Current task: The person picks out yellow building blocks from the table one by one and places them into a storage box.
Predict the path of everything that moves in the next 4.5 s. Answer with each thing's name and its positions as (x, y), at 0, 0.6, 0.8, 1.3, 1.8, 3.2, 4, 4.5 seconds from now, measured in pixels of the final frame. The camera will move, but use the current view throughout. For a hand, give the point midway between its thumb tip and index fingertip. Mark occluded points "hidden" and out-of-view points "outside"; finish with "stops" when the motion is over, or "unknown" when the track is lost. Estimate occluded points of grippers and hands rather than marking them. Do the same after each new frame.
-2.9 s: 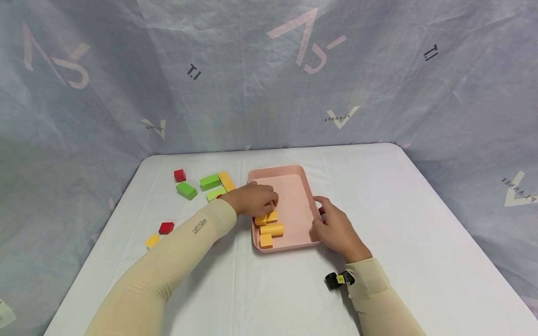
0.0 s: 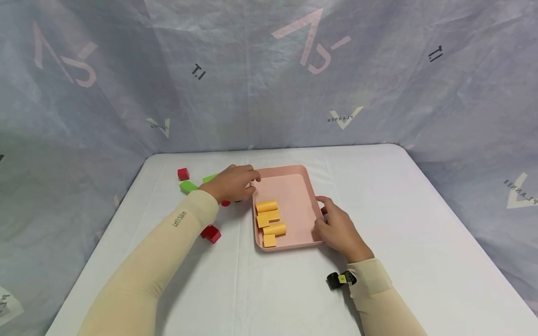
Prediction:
left hand: (258, 186) (243, 180) (240, 179) (234, 178) (231, 179) (236, 185) stops

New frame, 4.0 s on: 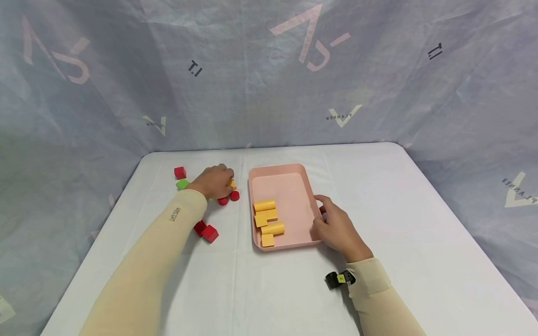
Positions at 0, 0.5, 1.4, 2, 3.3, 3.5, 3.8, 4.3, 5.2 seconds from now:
long yellow rectangular block: (231, 182) (231, 183) (232, 182) (231, 182) (234, 182) (235, 181) (237, 181) (242, 182) (257, 190)
left hand: (233, 185) (233, 185) (236, 185) (234, 185) (236, 183) (236, 182) (239, 180) (244, 181) (260, 189)

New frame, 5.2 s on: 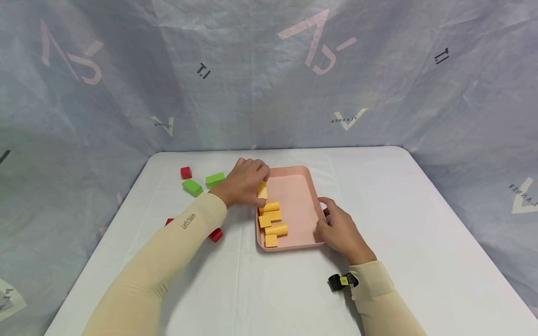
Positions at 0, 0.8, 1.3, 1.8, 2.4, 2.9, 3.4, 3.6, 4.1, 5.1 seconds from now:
long yellow rectangular block: (262, 190) (268, 197) (271, 198) (273, 202) (275, 205) (278, 208) (282, 212) stops
left hand: (265, 190) (270, 195) (273, 198) (276, 203) (279, 207) (282, 210) (286, 214) stops

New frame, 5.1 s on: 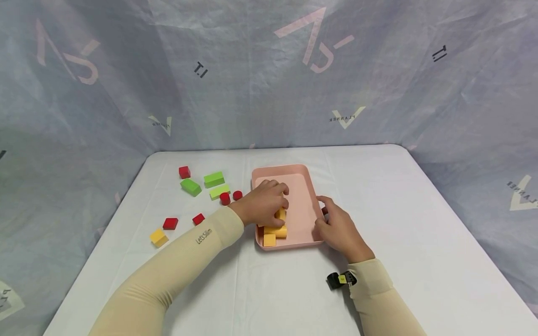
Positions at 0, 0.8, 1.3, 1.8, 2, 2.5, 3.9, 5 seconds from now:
left hand: (284, 217) (287, 219) (289, 215) (285, 212) (281, 211) (271, 205) (226, 203) (187, 210)

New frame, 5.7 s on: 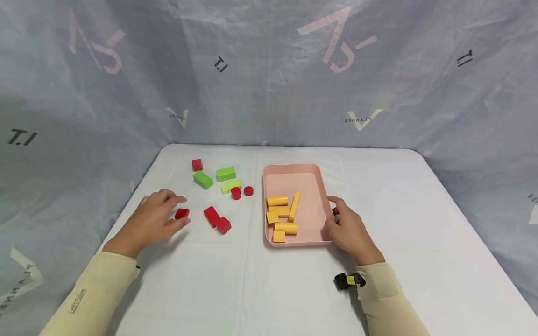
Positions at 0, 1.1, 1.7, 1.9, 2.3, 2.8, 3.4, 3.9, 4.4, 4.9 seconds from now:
small yellow cube: hidden (171, 227) (172, 227) (172, 227) (173, 225) (174, 221) (183, 215) (191, 210) (200, 207) (209, 204)
left hand: (186, 212) (174, 226) (173, 228) (173, 228) (174, 226) (176, 222) (185, 217) (193, 212) (202, 209) (210, 205)

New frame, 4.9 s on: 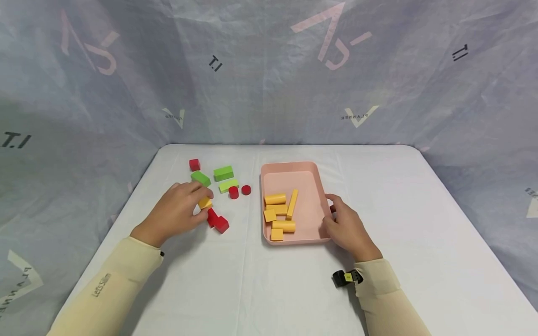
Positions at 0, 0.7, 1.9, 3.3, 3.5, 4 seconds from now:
small yellow cube: (205, 203) (216, 204) (234, 203) (257, 204) (260, 205) (266, 208)
left hand: (207, 205) (218, 206) (237, 204) (258, 207) (261, 207) (266, 209)

